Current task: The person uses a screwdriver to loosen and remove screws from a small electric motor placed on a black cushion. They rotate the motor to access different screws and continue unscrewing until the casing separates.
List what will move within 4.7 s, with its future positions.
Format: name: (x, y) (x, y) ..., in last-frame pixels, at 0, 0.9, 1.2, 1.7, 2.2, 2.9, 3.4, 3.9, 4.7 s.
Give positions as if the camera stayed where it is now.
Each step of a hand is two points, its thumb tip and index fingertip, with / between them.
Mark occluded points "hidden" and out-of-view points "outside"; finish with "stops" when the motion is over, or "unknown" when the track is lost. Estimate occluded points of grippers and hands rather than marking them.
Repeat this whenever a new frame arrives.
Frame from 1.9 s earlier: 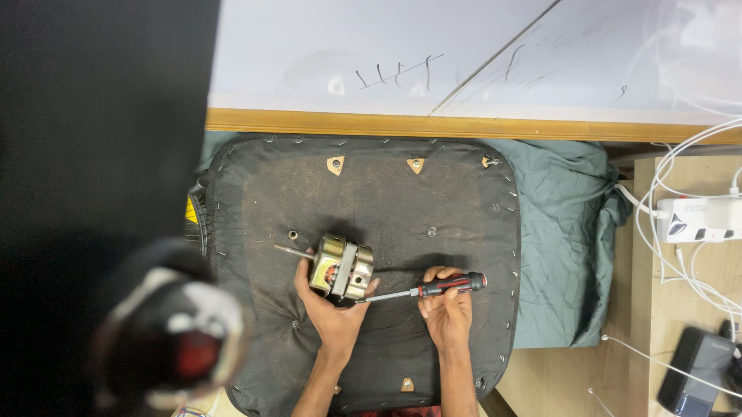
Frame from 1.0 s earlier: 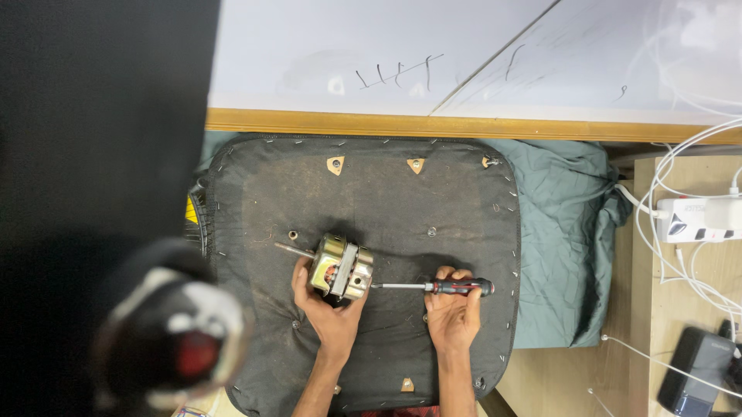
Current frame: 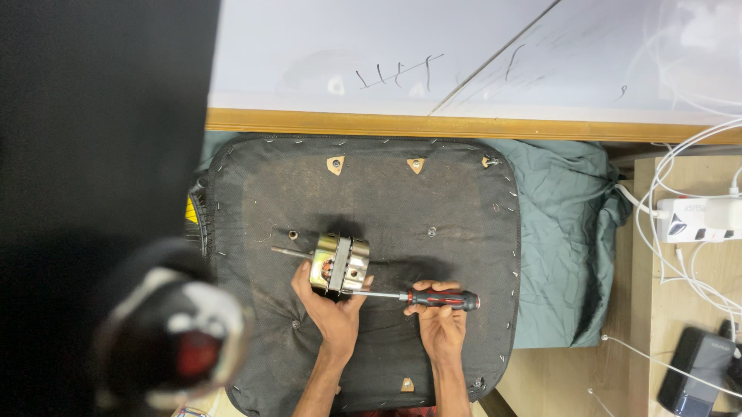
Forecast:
right hand: (448, 307)/(436, 288) (437, 306)/(430, 291) (446, 297)/(432, 285) (479, 297)/(440, 273) (445, 297)/(445, 275) (440, 300)/(437, 279) (431, 302)/(439, 278) (433, 300)/(435, 281) (448, 296)/(440, 274)

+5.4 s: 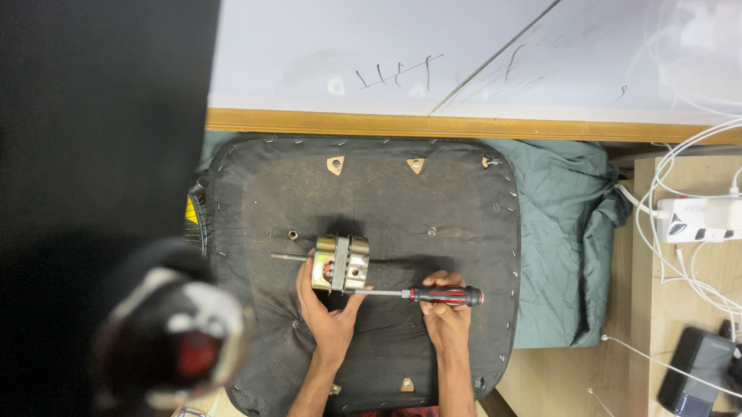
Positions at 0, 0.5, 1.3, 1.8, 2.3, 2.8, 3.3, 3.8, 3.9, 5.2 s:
right hand: (440, 306)/(440, 282) (439, 302)/(438, 285) (441, 292)/(439, 272) (436, 298)/(440, 284) (478, 291)/(453, 279) (471, 294)/(451, 283) (463, 298)/(447, 284) (448, 299)/(439, 281) stops

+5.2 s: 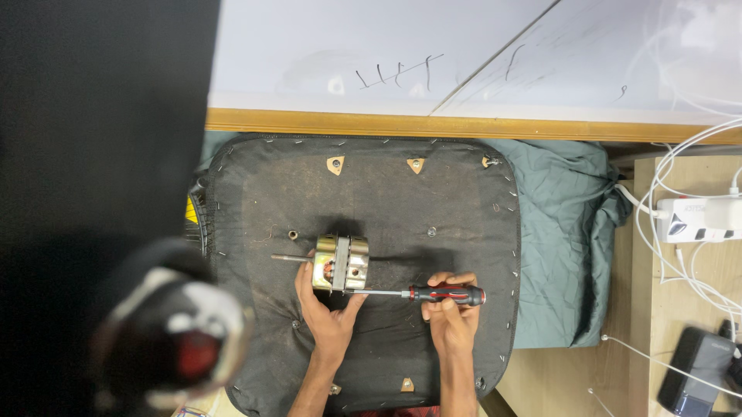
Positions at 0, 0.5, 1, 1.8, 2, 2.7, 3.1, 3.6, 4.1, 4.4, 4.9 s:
right hand: (449, 298)/(451, 282) (442, 307)/(449, 284) (439, 316)/(453, 285) (446, 309)/(453, 292) (451, 317)/(459, 284) (454, 310)/(453, 293) (448, 313)/(455, 288) (446, 313)/(458, 300) (447, 320)/(462, 287) (446, 319)/(458, 301) (451, 318)/(463, 286)

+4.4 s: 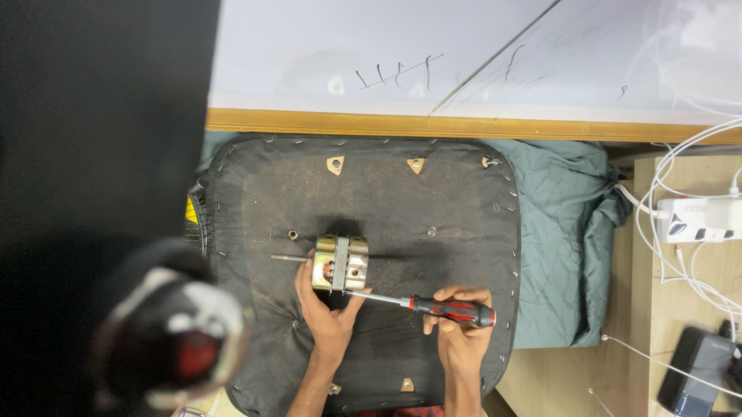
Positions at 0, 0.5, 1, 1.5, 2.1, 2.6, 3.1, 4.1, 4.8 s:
right hand: (446, 319)/(459, 302) (452, 318)/(464, 286) (452, 310)/(461, 284) (448, 303)/(460, 297) (454, 323)/(464, 288) (447, 320)/(463, 283) (444, 325)/(471, 282) (445, 319)/(469, 286) (440, 324)/(465, 292)

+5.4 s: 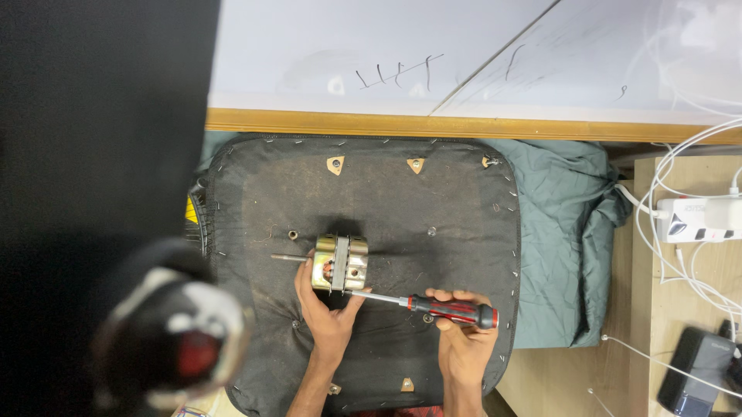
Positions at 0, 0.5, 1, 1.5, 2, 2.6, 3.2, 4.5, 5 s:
right hand: (436, 313)/(456, 292) (443, 302)/(457, 290) (445, 312)/(456, 287) (437, 324)/(459, 293) (443, 328)/(461, 296) (446, 302)/(456, 284) (445, 316)/(457, 290) (439, 316)/(457, 286) (437, 321)/(457, 288)

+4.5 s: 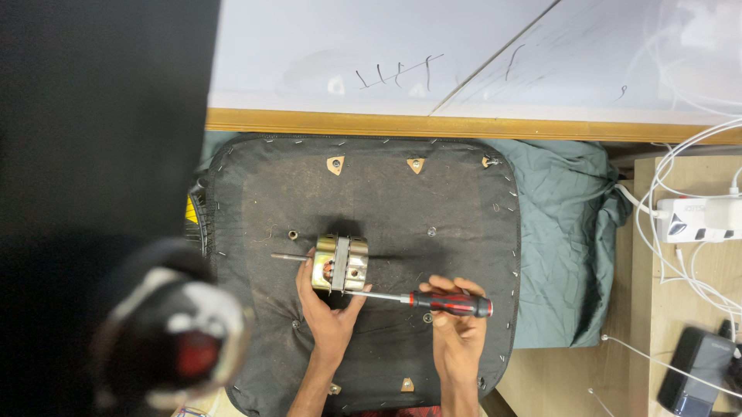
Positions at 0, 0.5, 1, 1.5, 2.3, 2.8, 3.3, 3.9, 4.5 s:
left hand: (369, 287)/(311, 260) (368, 287)/(311, 259) (368, 286)/(311, 259) (368, 286)/(311, 259) (369, 287)/(311, 259) (349, 304)/(307, 263) (333, 294)/(313, 261) (349, 294)/(312, 261) (367, 286)/(311, 259)
right hand: (439, 316)/(457, 286) (436, 320)/(457, 288) (438, 317)/(452, 288) (434, 311)/(451, 288) (451, 310)/(454, 284) (449, 306)/(460, 275) (466, 295)/(456, 272) (474, 298)/(456, 271) (451, 296)/(450, 278)

